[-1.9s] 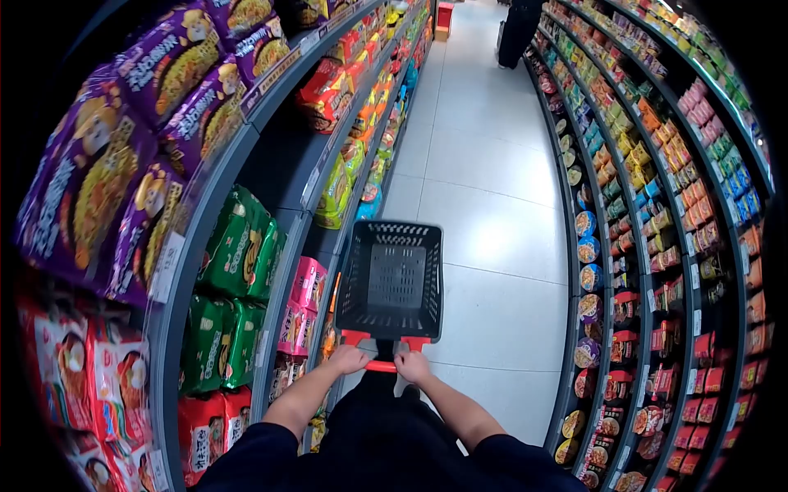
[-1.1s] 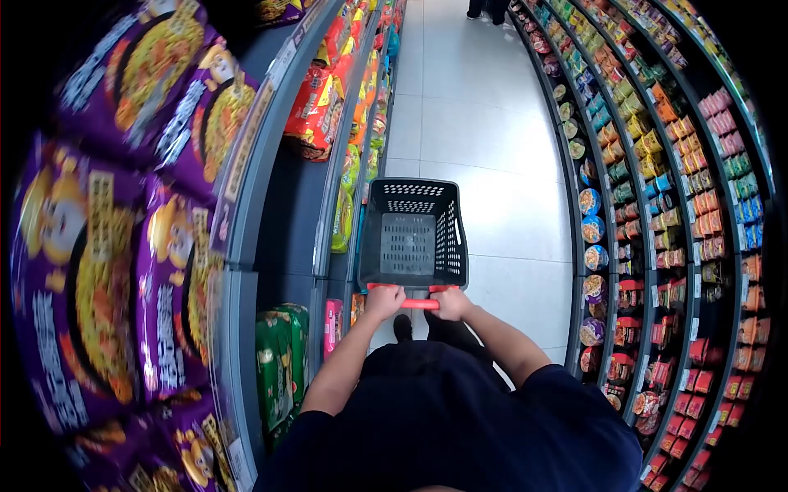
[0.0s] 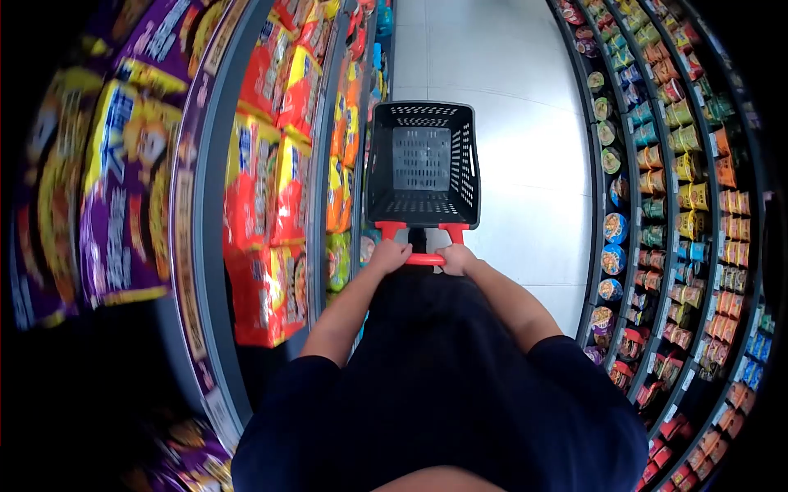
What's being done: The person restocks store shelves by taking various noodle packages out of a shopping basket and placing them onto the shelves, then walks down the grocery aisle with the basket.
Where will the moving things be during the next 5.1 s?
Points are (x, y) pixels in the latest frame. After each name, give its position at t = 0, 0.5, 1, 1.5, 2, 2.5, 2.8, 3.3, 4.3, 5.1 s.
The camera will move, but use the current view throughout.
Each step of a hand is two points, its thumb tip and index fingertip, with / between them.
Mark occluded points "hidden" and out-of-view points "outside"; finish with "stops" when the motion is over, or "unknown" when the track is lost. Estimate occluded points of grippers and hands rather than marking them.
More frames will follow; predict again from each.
black shopping basket with red handle: (422, 167) (424, 99) (434, 82) (423, 92) (418, 77) (430, 34) (424, 14) outside outside outside
left hand: (410, 247)/(404, 253) (414, 174)/(410, 181) (432, 150)/(423, 158) (430, 162)/(420, 173) (408, 140)/(404, 150) (418, 85)/(409, 87) (421, 58)/(410, 57) outside outside outside
right hand: (442, 264)/(439, 259) (450, 191)/(444, 188) (461, 162)/(460, 166) (458, 172)/(458, 174) (440, 155)/(437, 154) (445, 88)/(439, 89) (443, 65)/(437, 66) (439, 8)/(434, 9) outside outside

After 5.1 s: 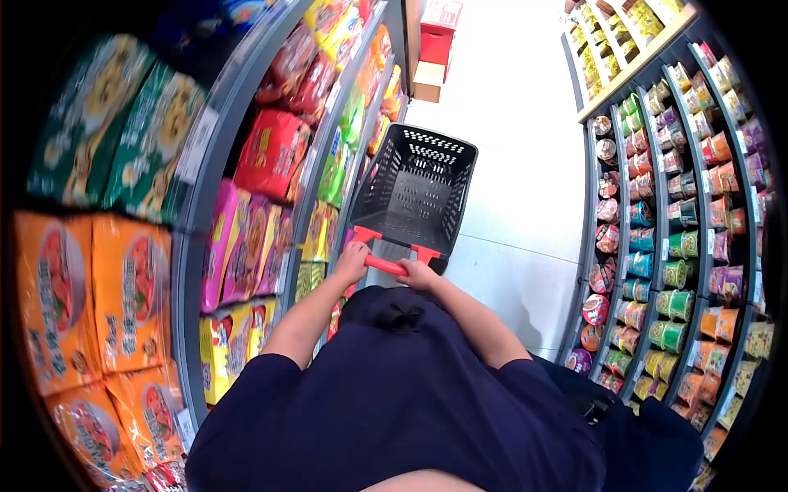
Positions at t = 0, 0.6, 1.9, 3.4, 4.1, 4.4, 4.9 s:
black shopping basket with red handle: (414, 193) (440, 120) (493, 88) (451, 104) (431, 117) (424, 112) (414, 136)
left hand: (364, 261)/(368, 253) (413, 122)/(417, 118) (578, 84)/(565, 80) (524, 59)/(517, 64) (462, 37)/(460, 42) (446, 38)/(444, 44) (435, 46)/(432, 49)
right hand: (396, 280)/(398, 266) (444, 135)/(443, 129) (557, 58)/(563, 62) (498, 41)/(499, 44) (431, 31)/(430, 31) (410, 8)/(409, 8) outside

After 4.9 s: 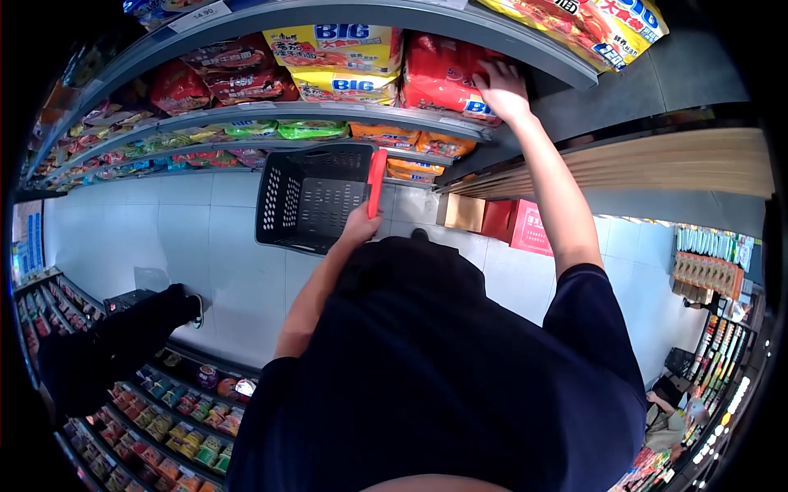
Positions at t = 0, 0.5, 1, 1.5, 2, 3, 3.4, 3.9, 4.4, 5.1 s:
black shopping basket with red handle: (316, 199) (326, 207) (326, 209) (320, 201) (320, 201) (321, 212) (320, 207) (323, 209) (312, 206) (225, 189)
red BIG noodle multipack: (451, 79) (449, 80) (442, 79) (390, 170) (263, 228) (316, 195) (330, 196) (336, 198) (234, 187) (234, 187)
left hand: (380, 216)/(380, 212) (407, 240)/(399, 231) (404, 245)/(401, 235) (359, 197)/(374, 195) (250, 223)/(267, 210) (270, 224)/(266, 223) (270, 226)/(266, 225) (270, 225)/(266, 226) (269, 232)/(257, 218) (260, 208)/(253, 208)
right hand: (477, 77)/(483, 60) (472, 80)/(483, 64) (484, 73)/(490, 67) (470, 174)/(472, 169) (276, 242)/(291, 209) (341, 199)/(348, 195) (356, 203)/(364, 202) (362, 206)/(368, 206) (350, 198)/(346, 195) (250, 192)/(248, 188)

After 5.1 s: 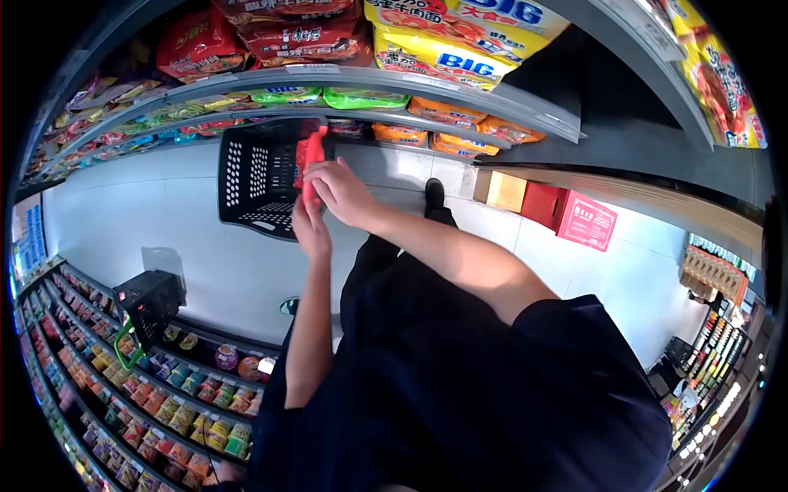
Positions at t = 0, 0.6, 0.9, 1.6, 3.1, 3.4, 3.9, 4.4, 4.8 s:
black shopping basket with red handle: (273, 177) (281, 179) (298, 179) (297, 183) (264, 191) stops
left hand: (317, 198)/(304, 196) (308, 200)/(295, 198) (331, 200)/(320, 199) (326, 188)/(317, 186) (343, 200)/(329, 193) (304, 195)/(291, 191) (297, 192)/(287, 182) (279, 202)/(272, 193) (279, 201)/(272, 193)
right hand: (316, 185)/(311, 179) (540, 247)/(539, 249) (515, 220)/(514, 217) (525, 212)/(521, 213) (510, 10)/outside (520, 2)/outside (522, 11)/(530, 5) (574, 110)/(582, 88) (483, 209)/(484, 199)

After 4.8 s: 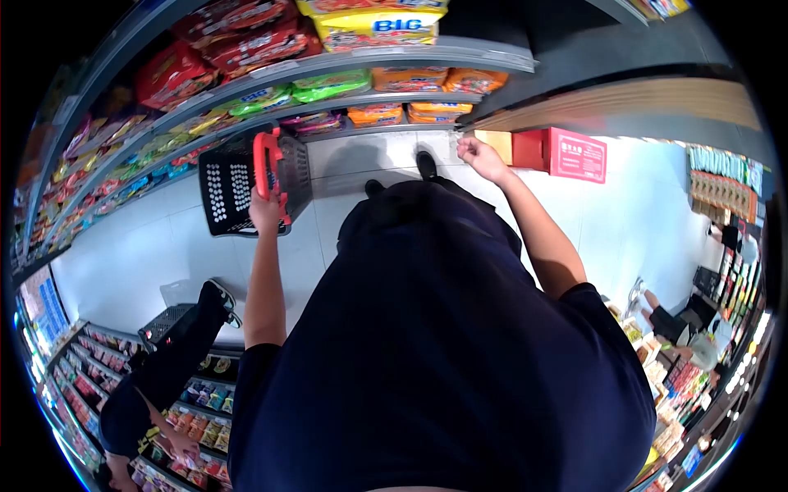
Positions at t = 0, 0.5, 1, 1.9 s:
black shopping basket with red handle: (251, 186) (219, 193) (211, 192) (200, 190)
left hand: (272, 191)/(264, 186) (263, 192)/(256, 186) (253, 195)/(243, 186) (252, 196)/(239, 184)
right hand: (458, 151)/(458, 143) (388, 137)/(387, 129) (321, 79)/(315, 69) (267, 148)/(260, 142)

